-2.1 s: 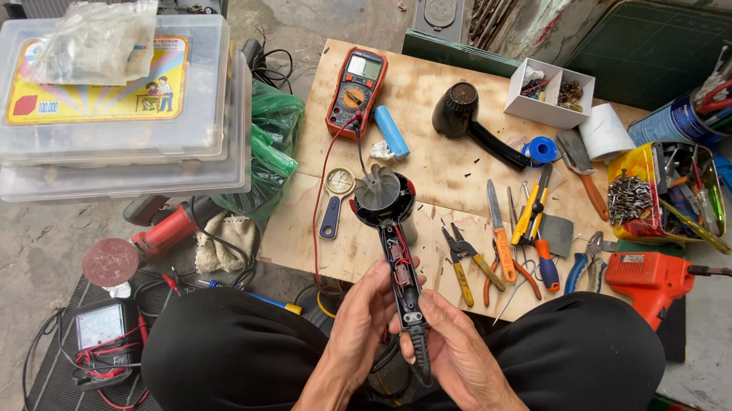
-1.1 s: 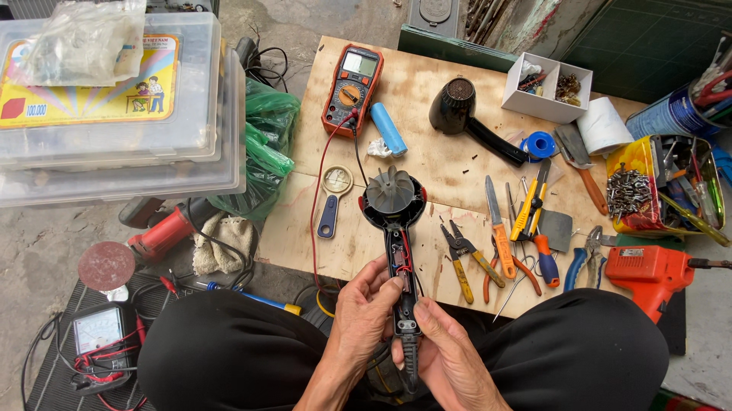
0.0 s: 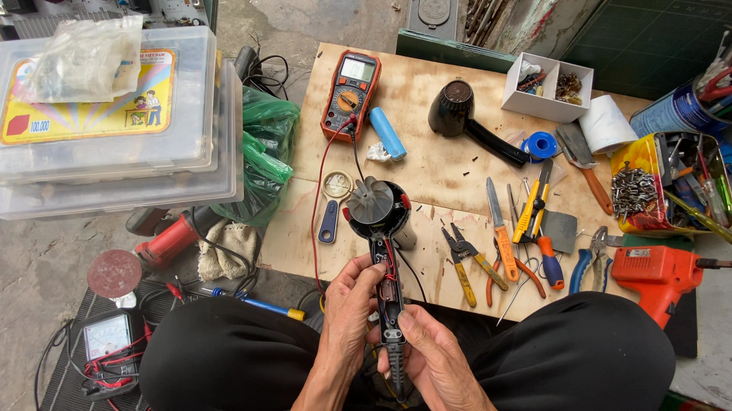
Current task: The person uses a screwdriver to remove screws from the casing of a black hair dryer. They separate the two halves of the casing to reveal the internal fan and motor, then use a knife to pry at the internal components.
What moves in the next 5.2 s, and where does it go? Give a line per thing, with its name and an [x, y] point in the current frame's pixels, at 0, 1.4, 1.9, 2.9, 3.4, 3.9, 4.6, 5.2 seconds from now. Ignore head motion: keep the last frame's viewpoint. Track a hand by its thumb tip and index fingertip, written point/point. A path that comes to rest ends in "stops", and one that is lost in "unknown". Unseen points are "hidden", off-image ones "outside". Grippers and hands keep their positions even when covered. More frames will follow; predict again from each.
black hair dryer with exposed fan: [381, 240] [394, 240] [392, 243] [393, 249] [398, 248] [403, 245] [425, 239] [447, 232]
left hand: [383, 270]/[390, 264] [391, 260]/[397, 260] [387, 254]/[389, 270] [398, 266]/[394, 275] [405, 266]/[403, 275] [409, 260]/[407, 270] [437, 256]/[428, 269] [451, 244]/[469, 273]
right hand: [402, 322]/[393, 322] [415, 322]/[399, 322] [414, 327]/[396, 327] [444, 260]/[434, 253] [434, 231]/[429, 218] [440, 228]/[435, 219] [446, 241]/[451, 187] [494, 203]/[519, 243]

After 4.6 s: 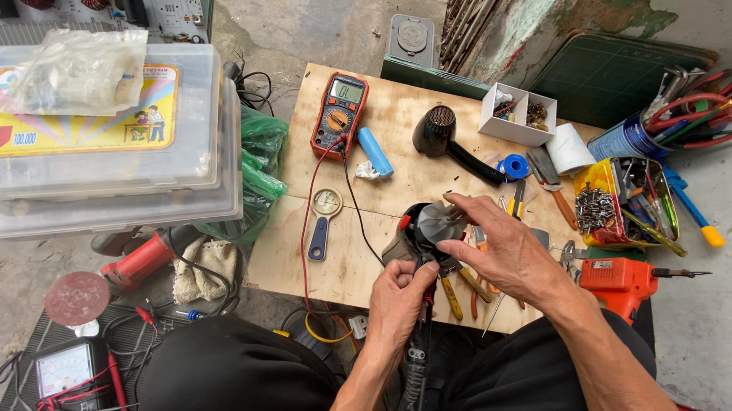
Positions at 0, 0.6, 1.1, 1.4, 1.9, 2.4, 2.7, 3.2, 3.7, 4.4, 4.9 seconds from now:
black hair dryer with exposed fan: [423, 251] [443, 244] [451, 246] [452, 251] [438, 260] [430, 261] [425, 259] [424, 265] [415, 276] [385, 257] [376, 245]
left hand: [434, 268]/[426, 281] [448, 256]/[464, 284] [460, 266]/[470, 287] [420, 252]/[464, 268] [415, 249]/[436, 245] [411, 256]/[432, 251] [407, 254]/[427, 248] [390, 245]/[428, 240] [378, 242]/[427, 246] [346, 243]/[397, 232] [332, 245]/[391, 262]
right hand: [444, 252]/[447, 202] [486, 217]/[510, 254] [489, 246]/[498, 206] [481, 265]/[490, 224] [498, 261]/[492, 244] [503, 287]/[491, 248] [503, 291]/[483, 280] [472, 305]/[486, 244] [450, 288]/[475, 216] [424, 362]/[432, 317] [465, 323]/[466, 290]

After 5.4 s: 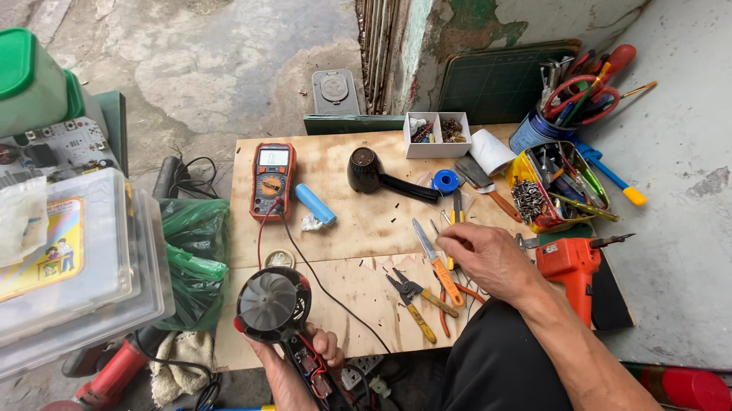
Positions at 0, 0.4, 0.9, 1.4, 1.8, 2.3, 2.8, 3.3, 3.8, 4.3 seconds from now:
black hair dryer with exposed fan: [282, 326] [274, 326] [343, 290] [355, 287] [366, 287] [358, 289] [336, 280] [324, 282] stops
orange and blue screwdriver: [479, 264] [479, 264] [482, 262] [516, 247] [453, 245] [341, 250] [398, 285] [384, 347] [379, 344] [385, 349]
left hand: [241, 340]/[313, 337] [242, 344]/[306, 349] [299, 297]/[360, 315] [317, 289]/[376, 305] [328, 287]/[390, 306] [321, 294]/[383, 309] [344, 296]/[377, 307] [340, 298]/[362, 301] [345, 295]/[367, 301] [328, 294]/[352, 286]
right hand: [442, 246]/[448, 253] [500, 288]/[491, 268] [486, 297]/[498, 282] [536, 253]/[541, 243] [494, 225]/[484, 219] [357, 228]/[356, 207] [366, 281]/[367, 283] [351, 281]/[350, 280] [362, 275]/[362, 282] [360, 287]/[356, 288]

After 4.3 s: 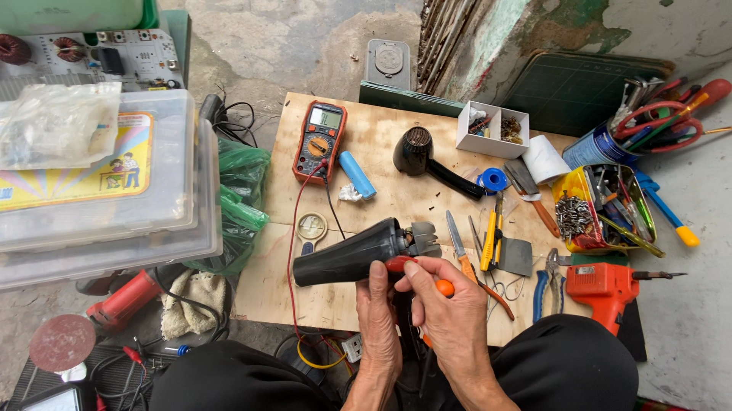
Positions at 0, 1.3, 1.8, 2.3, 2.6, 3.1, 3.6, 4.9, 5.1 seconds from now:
black hair dryer with exposed fan: [374, 255] [366, 262] [364, 261] [374, 259] [370, 257] [388, 264] [385, 288] stops
orange and blue screwdriver: [429, 337] [426, 335] [420, 335] [430, 339] [447, 343] [508, 339] [619, 350] [409, 347] [410, 345]
left hand: [375, 270]/[395, 267] [378, 264]/[392, 263] [379, 266]/[378, 260] [391, 263]/[384, 259] [384, 266]/[377, 250] [358, 264]/[406, 257] [337, 266]/[408, 264] stops
right hand: [411, 270]/[404, 270] [414, 270]/[408, 267] [413, 269]/[413, 273] [427, 273]/[426, 278] [422, 277]/[415, 281] [477, 316]/[474, 274] [698, 351]/[639, 322] [420, 404]/outside [419, 378]/[437, 407]

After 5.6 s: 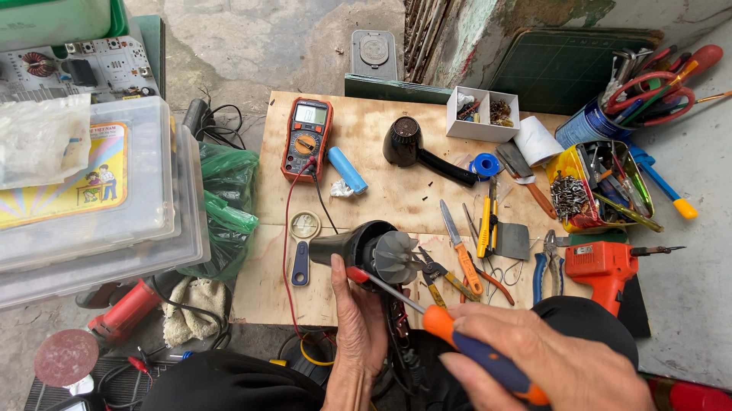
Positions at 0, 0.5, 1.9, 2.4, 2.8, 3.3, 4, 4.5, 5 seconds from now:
black hair dryer with exposed fan: [374, 265] [380, 262] [399, 324] [407, 354] [401, 336] [399, 331] [401, 340] stops
orange and blue screwdriver: [441, 323] [471, 296] [405, 254] hidden hidden hidden hidden hidden hidden
left hand: [333, 265]/[376, 246] [355, 260]/[393, 251] [335, 256]/[381, 244] [327, 263]/[374, 251] [346, 264]/[372, 253] [349, 260]/[379, 255] [348, 261]/[381, 259] [343, 265]/[379, 256] [354, 264]/[383, 258]
right hand: [451, 362]/[459, 314] [482, 304]/[465, 327] [350, 260]/[410, 241] [358, 286]/[343, 261] [306, 262]/[332, 221] [313, 253]/[343, 227] [344, 258]/[350, 247] [328, 257]/[341, 242] [349, 240]/[343, 243]

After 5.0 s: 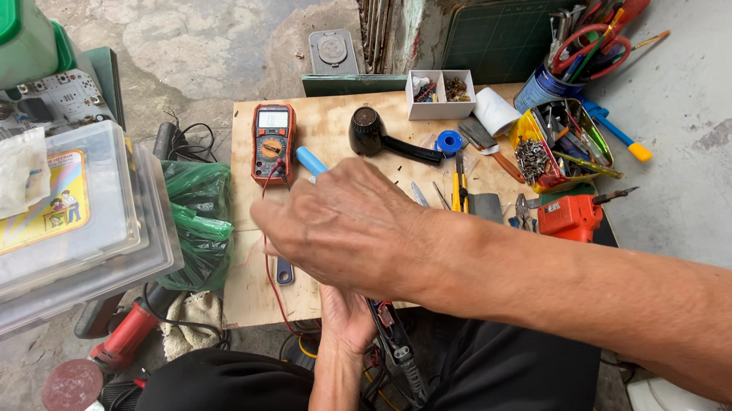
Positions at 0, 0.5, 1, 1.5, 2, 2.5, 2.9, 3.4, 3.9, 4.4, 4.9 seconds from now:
black hair dryer with exposed fan: [383, 316] [378, 301] [379, 304] [374, 296] [372, 294] [376, 298] [379, 303] [371, 285] [377, 297] [375, 293] [380, 306]
left hand: [331, 253]/[359, 244] [321, 251]/[359, 250] [322, 251]/[363, 250] [321, 253]/[360, 266] [320, 251]/[363, 262] [323, 254]/[364, 258] [319, 251]/[356, 244] [326, 253]/[363, 263] [320, 253]/[362, 257] [323, 254]/[364, 265] [323, 252]/[359, 246]
right hand: [302, 224]/[296, 227] [311, 235]/[309, 231] [344, 244]/[297, 239] [326, 238]/[297, 231] [318, 244]/[306, 231] [299, 230]/[300, 207] [308, 257]/[283, 224] [283, 233]/[298, 199] [298, 250]/[300, 227] [304, 232]/[292, 226] [325, 265]/[275, 241]

